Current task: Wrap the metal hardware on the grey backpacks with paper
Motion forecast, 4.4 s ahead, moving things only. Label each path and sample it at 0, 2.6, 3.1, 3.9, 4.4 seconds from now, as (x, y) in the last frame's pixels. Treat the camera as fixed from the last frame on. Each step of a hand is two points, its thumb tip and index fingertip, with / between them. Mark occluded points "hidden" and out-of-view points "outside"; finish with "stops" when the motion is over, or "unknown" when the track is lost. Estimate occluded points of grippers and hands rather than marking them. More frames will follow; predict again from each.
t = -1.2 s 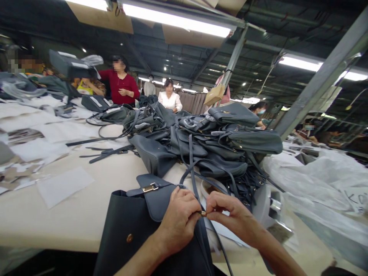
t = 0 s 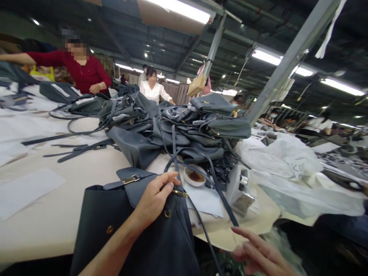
grey backpack with gold clasp: (135, 230) (120, 191) (118, 189) (109, 191) (100, 193)
grey leather hang tag with gold emblem: hidden hidden hidden (216, 157) (194, 159)
left hand: (172, 184)/(178, 176) (114, 191)/(102, 206) (117, 197)/(107, 210) unknown
right hand: (241, 242)/(228, 229) (126, 183)/(117, 176) (198, 179)/(194, 179) (216, 151)/(217, 153) unknown

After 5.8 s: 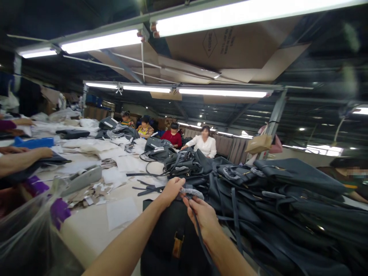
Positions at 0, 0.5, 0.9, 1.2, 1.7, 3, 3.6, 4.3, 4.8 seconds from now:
grey backpack with gold clasp: (175, 238) (176, 249) (181, 257) stops
grey leather hang tag with gold emblem: (197, 224) (190, 237) (189, 218) (186, 218) (188, 218) (188, 224) (185, 233) (181, 258) (184, 256)
left hand: (187, 182)/(188, 187) (188, 196)/(194, 200) (184, 216)/(185, 218) (183, 226)/(185, 221) (184, 231)/(187, 228) (189, 239)/(184, 226) (184, 227)/(186, 226) (198, 227)/(193, 233) (195, 236)/(192, 242)
right hand: (185, 199)/(190, 196) (186, 219)/(185, 217) (184, 230)/(182, 222) (184, 226)/(184, 218) (187, 228)/(191, 218) (188, 234)/(192, 233) (183, 246)/(192, 253) outside outside

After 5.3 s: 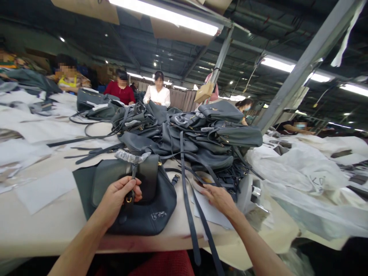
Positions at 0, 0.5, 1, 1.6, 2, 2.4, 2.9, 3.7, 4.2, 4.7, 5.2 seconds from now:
grey leather hang tag with gold emblem: (129, 198) (130, 198) (131, 197) (135, 201) (143, 209) (145, 208) (146, 207) (144, 202) (143, 201) (140, 204) (135, 205)
white tissue paper sheet: (210, 212) (210, 212) (211, 211) (167, 198) (136, 216) (136, 225) (142, 221) (156, 208) (148, 210) (147, 214) (134, 225)
white tissue paper sheet: hidden hidden hidden (162, 204) hidden hidden (112, 249) (202, 184) (232, 193) stops
left hand: (140, 180)/(141, 185) (141, 180)/(140, 184) (141, 179)/(141, 183) (140, 182)/(136, 187) (147, 191)/(149, 195) (147, 192)/(143, 199) (148, 191)/(144, 199) (149, 185)/(140, 194) (146, 185)/(143, 193) (144, 187)/(142, 193) (137, 186)/(137, 191)

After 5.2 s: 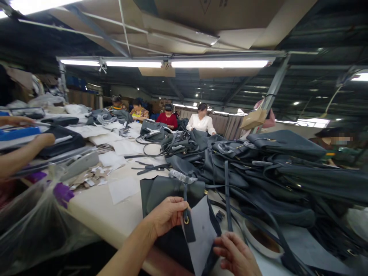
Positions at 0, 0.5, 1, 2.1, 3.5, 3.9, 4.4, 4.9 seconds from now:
grey leather hang tag with gold emblem: (187, 222) (185, 223) (181, 220) (188, 218) (183, 201) (184, 202) (183, 207) (183, 209)
white tissue paper sheet: (200, 235) (198, 241) (185, 220) (182, 218) (185, 220) (183, 218) stops
left hand: (191, 205)/(188, 211) (191, 204)/(188, 210) (183, 202)/(181, 212) (174, 195)/(175, 207) (190, 193)/(185, 195) (186, 198)/(179, 199) (184, 208)/(181, 207) (183, 219)/(180, 208)
right hand: (220, 232)/(222, 239) (200, 220)/(206, 225) (193, 205)/(193, 201) (184, 199)/(187, 192) (186, 190)/(189, 181) (180, 187)/(183, 181) (181, 193)/(180, 183) (185, 202)/(184, 180)

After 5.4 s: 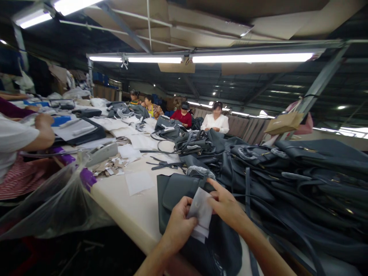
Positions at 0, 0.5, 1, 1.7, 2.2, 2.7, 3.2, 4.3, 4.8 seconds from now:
grey leather hang tag with gold emblem: (201, 210) (204, 215) (211, 210) (212, 214) (204, 215) (200, 212) (200, 215) (204, 218) (199, 213)
white tissue paper sheet: (200, 215) (206, 220) (215, 216) (213, 220) (204, 219) (200, 217) (199, 220) (204, 226) (199, 218)
left hand: (198, 225)/(198, 209) (199, 241)/(208, 215) (214, 201)/(211, 200) (218, 203)/(214, 201) (210, 203)/(203, 203) (197, 196)/(194, 194) (203, 203)/(206, 202) (209, 204)/(204, 201) (202, 199)/(200, 198)
right hand: (208, 200)/(206, 180) (204, 198)/(208, 180) (233, 209)/(225, 199) (218, 242)/(206, 226) (207, 242)/(207, 214) (204, 197)/(203, 202) (205, 200)/(204, 204) (208, 201)/(203, 195) outside

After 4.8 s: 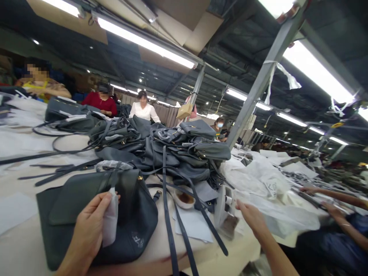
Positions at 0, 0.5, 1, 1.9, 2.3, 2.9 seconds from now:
grey leather hang tag with gold emblem: (111, 213) (113, 212) (111, 213) (108, 219) (106, 225) (103, 227)
white tissue paper sheet: (110, 219) (112, 218) (111, 216) (106, 222) (104, 232) (101, 234)
small piece of clear tape: (232, 202) (235, 217) (145, 212) (110, 204) stops
left hand: (113, 196)/(113, 195) (113, 194)/(114, 194) (112, 200)/(118, 200) (109, 207)/(113, 199) (111, 205)/(111, 204) (107, 205)/(96, 215)
right hand: (235, 199)/(237, 209) (235, 219)/(237, 225) (137, 217)/(146, 226) (115, 201)/(121, 207) (113, 206)/(120, 212) (110, 209)/(109, 198)

